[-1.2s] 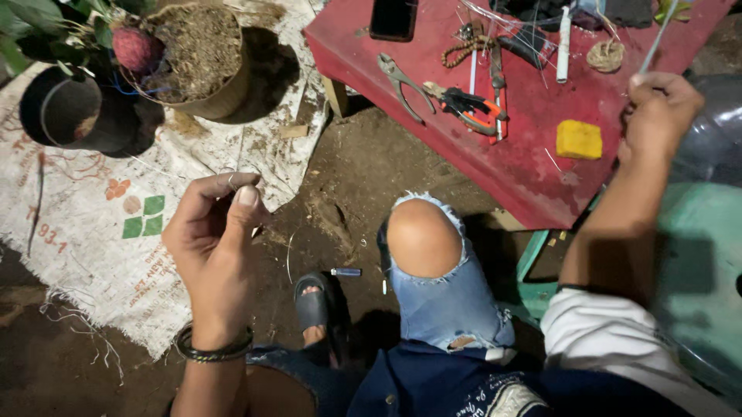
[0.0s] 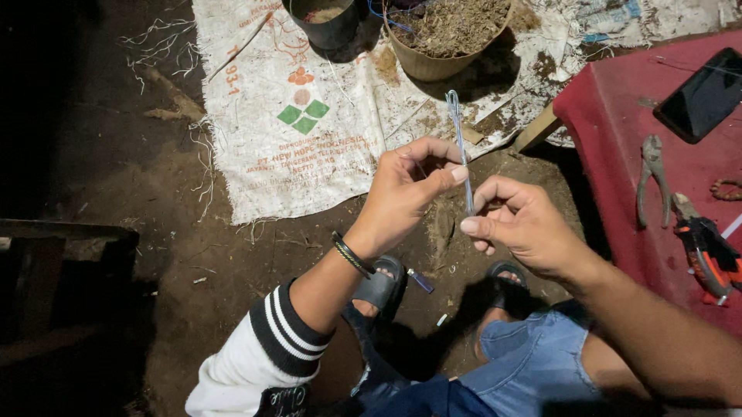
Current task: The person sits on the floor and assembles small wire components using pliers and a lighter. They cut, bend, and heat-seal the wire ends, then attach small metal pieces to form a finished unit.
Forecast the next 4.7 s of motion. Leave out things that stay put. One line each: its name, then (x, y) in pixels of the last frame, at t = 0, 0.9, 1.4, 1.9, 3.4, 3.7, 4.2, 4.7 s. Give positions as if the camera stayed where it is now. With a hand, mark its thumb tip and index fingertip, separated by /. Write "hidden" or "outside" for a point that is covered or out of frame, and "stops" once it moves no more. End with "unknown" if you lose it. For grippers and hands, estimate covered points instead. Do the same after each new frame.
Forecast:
folded bundle of silver wire: (463, 156) (452, 180) (451, 186) (446, 176) (468, 164) stops
left hand: (460, 174)/(460, 164) (421, 136)/(421, 126) (404, 141)/(411, 129) (406, 136)/(411, 125) (464, 174)/(473, 167) (470, 174)/(467, 175) (467, 177)/(464, 171) (471, 178)/(463, 180)
right hand: (468, 225)/(475, 215) (469, 236)/(477, 223) (475, 233)/(472, 231) (474, 230)/(480, 218) (499, 203)/(472, 206) (486, 214)/(480, 212) (496, 208)/(485, 213) (490, 208)/(484, 210)

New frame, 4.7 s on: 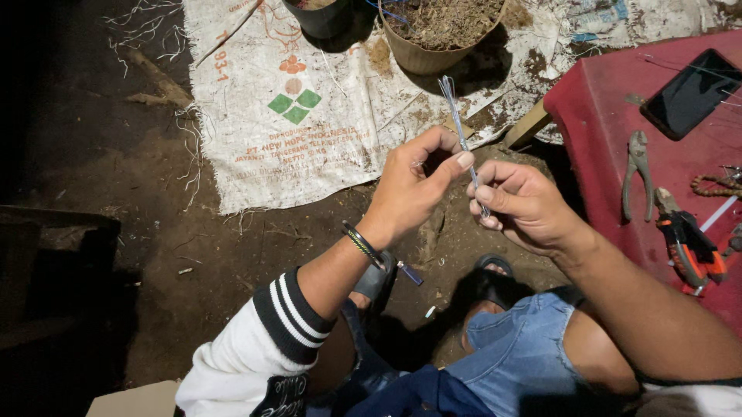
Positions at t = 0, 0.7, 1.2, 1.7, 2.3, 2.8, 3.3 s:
folded bundle of silver wire: (465, 146) (454, 138) (453, 138) (459, 126) (476, 98) (485, 170) (481, 192)
left hand: (467, 158)/(459, 161) (463, 154)/(446, 162) (460, 154)/(445, 162) (454, 145)/(447, 150) (462, 127)/(460, 122) (469, 194)/(468, 202) (472, 207)/(470, 214)
right hand: (484, 190)/(477, 192) (466, 191)/(474, 189) (463, 190)/(471, 190) (452, 174)/(443, 159) (471, 126)/(462, 137) (482, 204)/(470, 210) (485, 220)/(470, 227)

